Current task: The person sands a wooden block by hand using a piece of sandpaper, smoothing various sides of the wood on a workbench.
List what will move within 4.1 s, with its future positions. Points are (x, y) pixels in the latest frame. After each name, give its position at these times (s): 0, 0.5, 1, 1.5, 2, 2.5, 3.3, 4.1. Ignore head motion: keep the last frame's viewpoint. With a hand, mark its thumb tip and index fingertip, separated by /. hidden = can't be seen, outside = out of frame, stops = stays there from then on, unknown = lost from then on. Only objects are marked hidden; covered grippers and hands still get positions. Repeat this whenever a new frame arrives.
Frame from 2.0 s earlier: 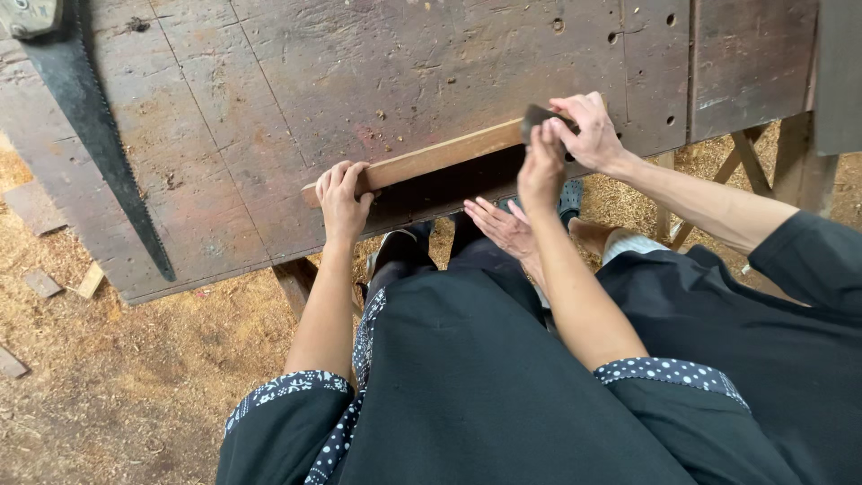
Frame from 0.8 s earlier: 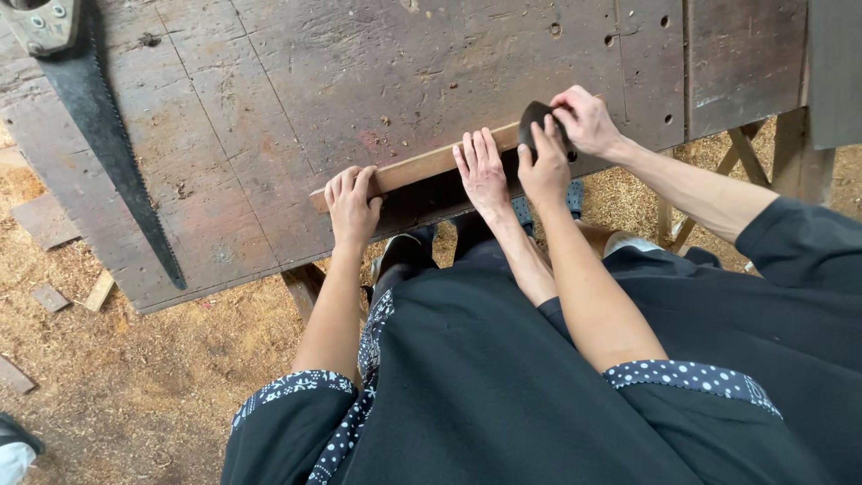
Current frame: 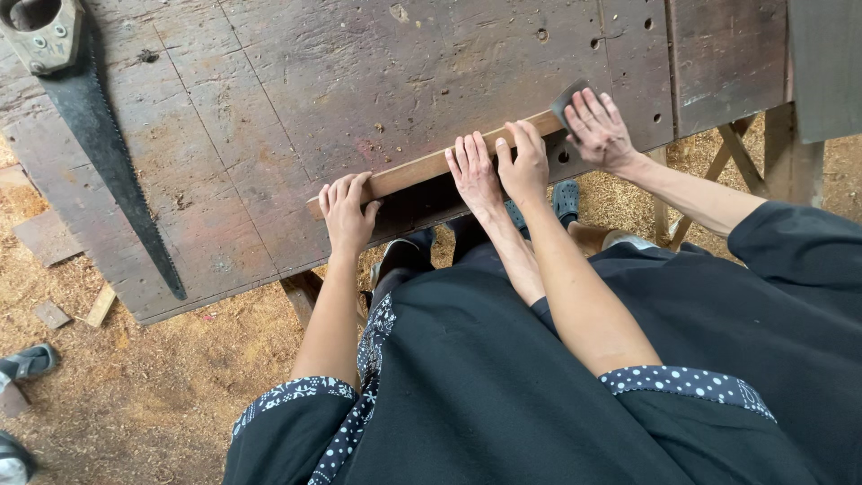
dark piece of sandpaper: (574, 105) (574, 105) (574, 105) (574, 105) (574, 105) (574, 105) (509, 113) (411, 140)
right hand: (501, 142)/(508, 127) (508, 148)/(512, 140) (513, 147)/(515, 146) (511, 149)/(511, 148) (512, 152)/(511, 151) (506, 146)/(508, 151) (503, 152)/(521, 109) (439, 186)/(424, 164)

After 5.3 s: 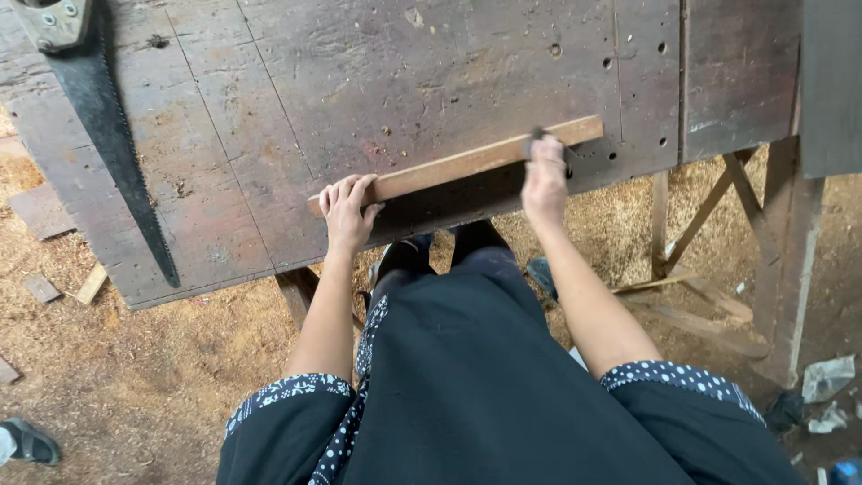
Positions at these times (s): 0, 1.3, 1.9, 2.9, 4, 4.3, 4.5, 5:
dark piece of sandpaper: (541, 145) (560, 144) (520, 159) (424, 186) (514, 150) (412, 181) (461, 177) (460, 165)
right hand: (534, 163)/(535, 141) (535, 158)/(539, 141) (514, 167)/(504, 156) (437, 201)/(422, 176) (503, 163)/(514, 140) (423, 199)/(408, 174) (483, 188)/(455, 173) (456, 184)/(451, 156)

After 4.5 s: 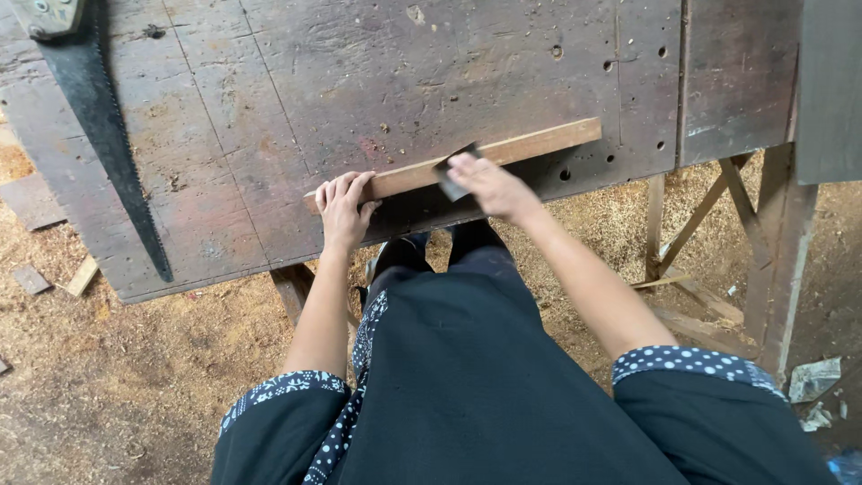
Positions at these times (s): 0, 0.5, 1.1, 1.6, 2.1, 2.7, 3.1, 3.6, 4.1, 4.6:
dark piece of sandpaper: (458, 172) (456, 160) (540, 136) (487, 157) (424, 171) (481, 160) (529, 139) (548, 133) (482, 148) (500, 139)
right hand: (481, 184)/(452, 169) (453, 180)/(448, 152) (533, 152)/(528, 131) (489, 169)/(476, 158) (427, 190)/(420, 165) (471, 172)/(473, 150) (523, 152)/(520, 129) (536, 143)/(546, 121) (486, 149)/(478, 145) (494, 155)/(484, 142)

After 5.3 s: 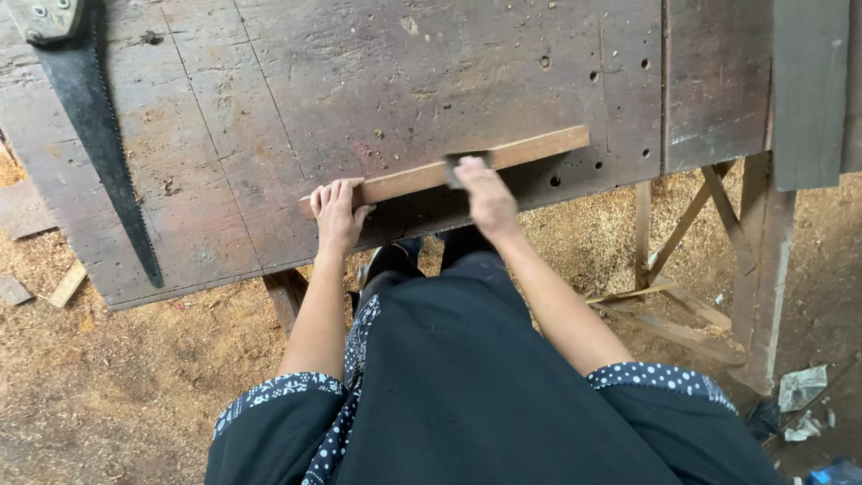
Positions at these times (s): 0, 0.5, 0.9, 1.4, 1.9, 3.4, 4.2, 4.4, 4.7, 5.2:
dark piece of sandpaper: (467, 168) (510, 165) (492, 163) (450, 166) (452, 160) (570, 140) (463, 156) (442, 163) (497, 148) (516, 142)
right hand: (477, 178)/(464, 165) (498, 183)/(493, 166) (484, 175)/(479, 157) (458, 177)/(448, 166) (455, 168)/(443, 163) (567, 147)/(563, 134) (473, 165)/(458, 163) (444, 166)/(430, 169) (495, 158)/(482, 155) (511, 150)/(500, 141)

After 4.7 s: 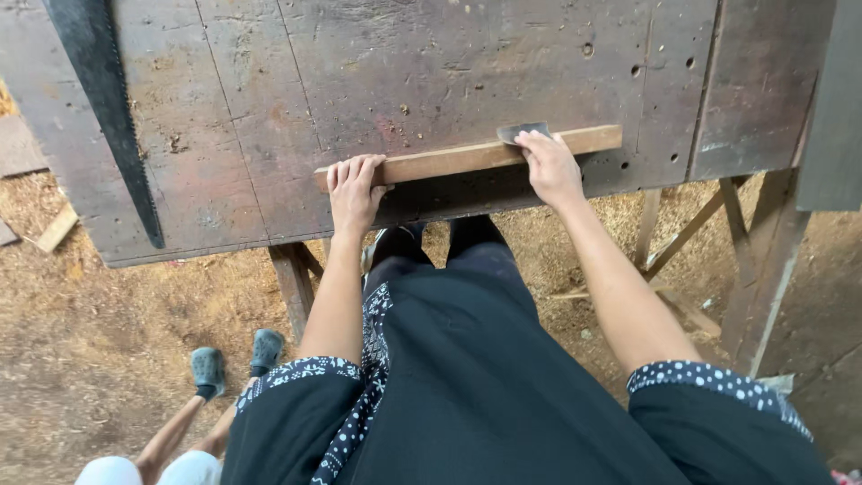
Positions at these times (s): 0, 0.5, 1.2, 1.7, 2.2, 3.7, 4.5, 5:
long wooden block: (469, 159) (469, 156) (480, 160) (484, 149) (483, 148) (467, 150) stops
dark piece of sandpaper: (523, 135) (543, 130) (510, 141) (453, 137) (417, 141) (458, 142) (537, 139) (542, 135)
left hand: (384, 189)/(380, 159) (385, 189)/(380, 158) (383, 193)/(370, 156) (367, 183)/(361, 148) (364, 173)/(364, 141) (391, 180)/(382, 150) stops
right hand: (519, 145)/(506, 141) (538, 138)/(527, 128) (514, 151)/(502, 147) (458, 152)/(446, 138) (417, 159)/(405, 140) (464, 158)/(456, 151) (527, 160)/(526, 140) (531, 155)/(525, 134)

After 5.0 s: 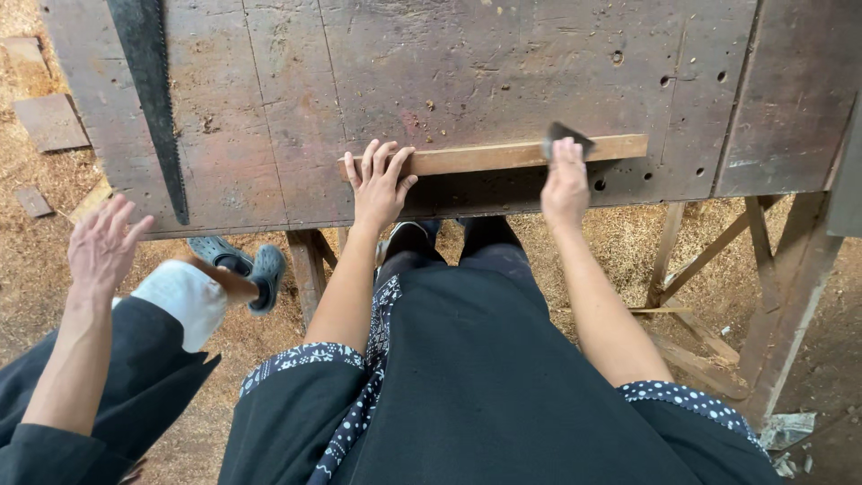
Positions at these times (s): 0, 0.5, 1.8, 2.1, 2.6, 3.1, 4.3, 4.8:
long wooden block: (493, 158) (490, 157) (515, 152) (502, 152) (479, 158) stops
dark piece of sandpaper: (567, 141) (509, 160) (392, 155) (448, 154) (539, 144) (538, 156) (570, 155) (587, 148)
left hand: (416, 178)/(410, 150) (416, 180)/(408, 152) (364, 176)/(367, 133) (382, 180)/(381, 138) (410, 193)/(406, 142) (408, 199)/(405, 148) (409, 187)/(411, 153) (412, 185)/(415, 154)
right hand: (554, 160)/(550, 140) (512, 180)/(498, 162) (400, 182)/(382, 159) (452, 183)/(438, 157) (530, 166)/(528, 141) (529, 180)/(529, 155) (563, 177)/(562, 152) (568, 162)/(570, 142)

